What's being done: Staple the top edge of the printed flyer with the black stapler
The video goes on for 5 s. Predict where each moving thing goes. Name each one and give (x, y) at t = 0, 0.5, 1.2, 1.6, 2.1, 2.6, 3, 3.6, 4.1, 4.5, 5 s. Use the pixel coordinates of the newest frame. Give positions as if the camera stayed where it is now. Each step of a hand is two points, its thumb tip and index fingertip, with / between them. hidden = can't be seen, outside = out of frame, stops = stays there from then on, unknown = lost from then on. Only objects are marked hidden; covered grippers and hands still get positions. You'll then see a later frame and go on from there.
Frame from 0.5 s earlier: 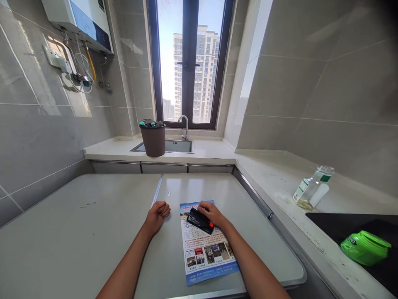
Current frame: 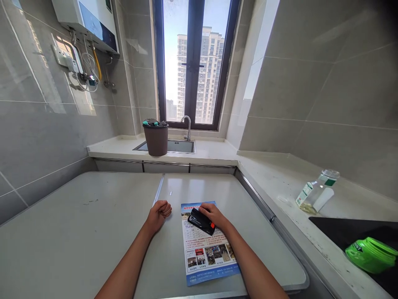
black stapler: (201, 221) (202, 222) (202, 222) (197, 219) (201, 209) (196, 215) stops
left hand: (167, 201)/(159, 212) (167, 201)/(159, 211) (167, 201)/(159, 212) (170, 202)/(161, 213) (186, 220)/(183, 215) (186, 224)/(188, 212) (184, 221)/(188, 214) (184, 221)/(188, 214) (184, 221)/(187, 214) (183, 220)/(186, 213) (182, 218)/(185, 210)
right hand: (199, 208)/(204, 215) (199, 208)/(203, 215) (200, 208)/(204, 215) (198, 223)/(193, 212) (200, 209)/(198, 201) (194, 217)/(190, 209) (210, 212)/(201, 204) (210, 215)/(201, 203) (210, 216)/(202, 205) (208, 215)/(201, 204) (198, 220)/(194, 213)

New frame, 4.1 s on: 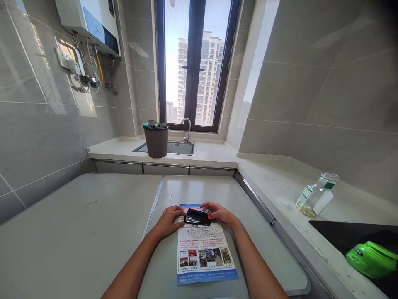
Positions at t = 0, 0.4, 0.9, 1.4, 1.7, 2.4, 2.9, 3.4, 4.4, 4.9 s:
black stapler: (198, 218) (197, 217) (195, 216) (193, 208) (192, 211) (200, 212) (199, 220) (203, 220) stops
short staple pieces: hidden hidden hidden hidden hidden (175, 202) hidden hidden (225, 203) (223, 194)
left hand: (183, 223)/(187, 217) (183, 223)/(185, 215) (181, 220)/(184, 213) (178, 205)/(180, 203) (178, 207)/(182, 207) (174, 202)/(174, 200) (178, 208)/(179, 203) (180, 217)/(183, 208) (170, 200)/(172, 203) (166, 198)/(169, 206)
right hand: (209, 219)/(201, 208) (208, 217)/(201, 206) (197, 223)/(194, 215) (202, 213)/(189, 208) (196, 214)/(186, 215) (201, 220)/(200, 212) (199, 223)/(199, 218) (184, 224)/(180, 222) (228, 204)/(224, 203) (226, 204)/(223, 200)

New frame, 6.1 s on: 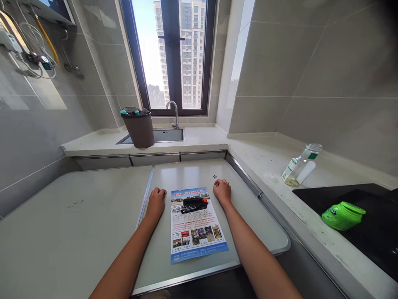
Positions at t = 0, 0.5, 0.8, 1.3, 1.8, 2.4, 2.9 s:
black stapler: (194, 204) (194, 204) (194, 204) (194, 202) (194, 205) (199, 203) (190, 225)
left hand: (162, 194)/(166, 192) (170, 197)/(174, 198) (173, 198)/(176, 201) (180, 204)/(183, 197) (181, 208)/(184, 203) (180, 210)/(185, 206) (183, 216)/(186, 213)
right hand: (217, 185)/(215, 185) (213, 188)/(212, 189) (213, 186)/(211, 187) (199, 207)/(194, 195) (197, 205)/(191, 198) (202, 201)/(196, 194) (195, 222)/(188, 220)

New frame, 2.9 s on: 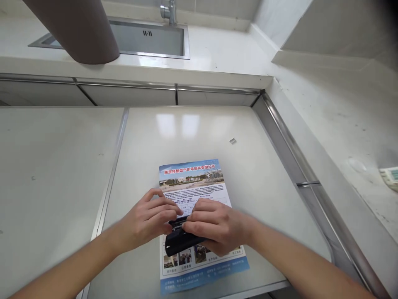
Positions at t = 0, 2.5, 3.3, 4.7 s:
black stapler: (185, 236) (216, 174) (214, 175) (216, 169)
printed flyer: (199, 223) (184, 216) stops
left hand: (173, 222)/(178, 221) (160, 181)/(156, 167) stops
right hand: (195, 239)/(182, 235) (220, 177)/(206, 168) (219, 177)/(201, 171) (229, 176)/(207, 162)

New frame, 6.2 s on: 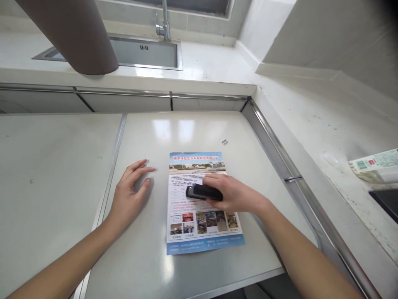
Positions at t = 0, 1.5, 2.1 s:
black stapler: (205, 193) (235, 186) (238, 186)
left hand: (151, 178)/(156, 171) (115, 181)/(103, 183) (117, 181)/(106, 184)
right hand: (212, 199)/(210, 196) (242, 200)/(226, 181) (223, 158)/(222, 143)

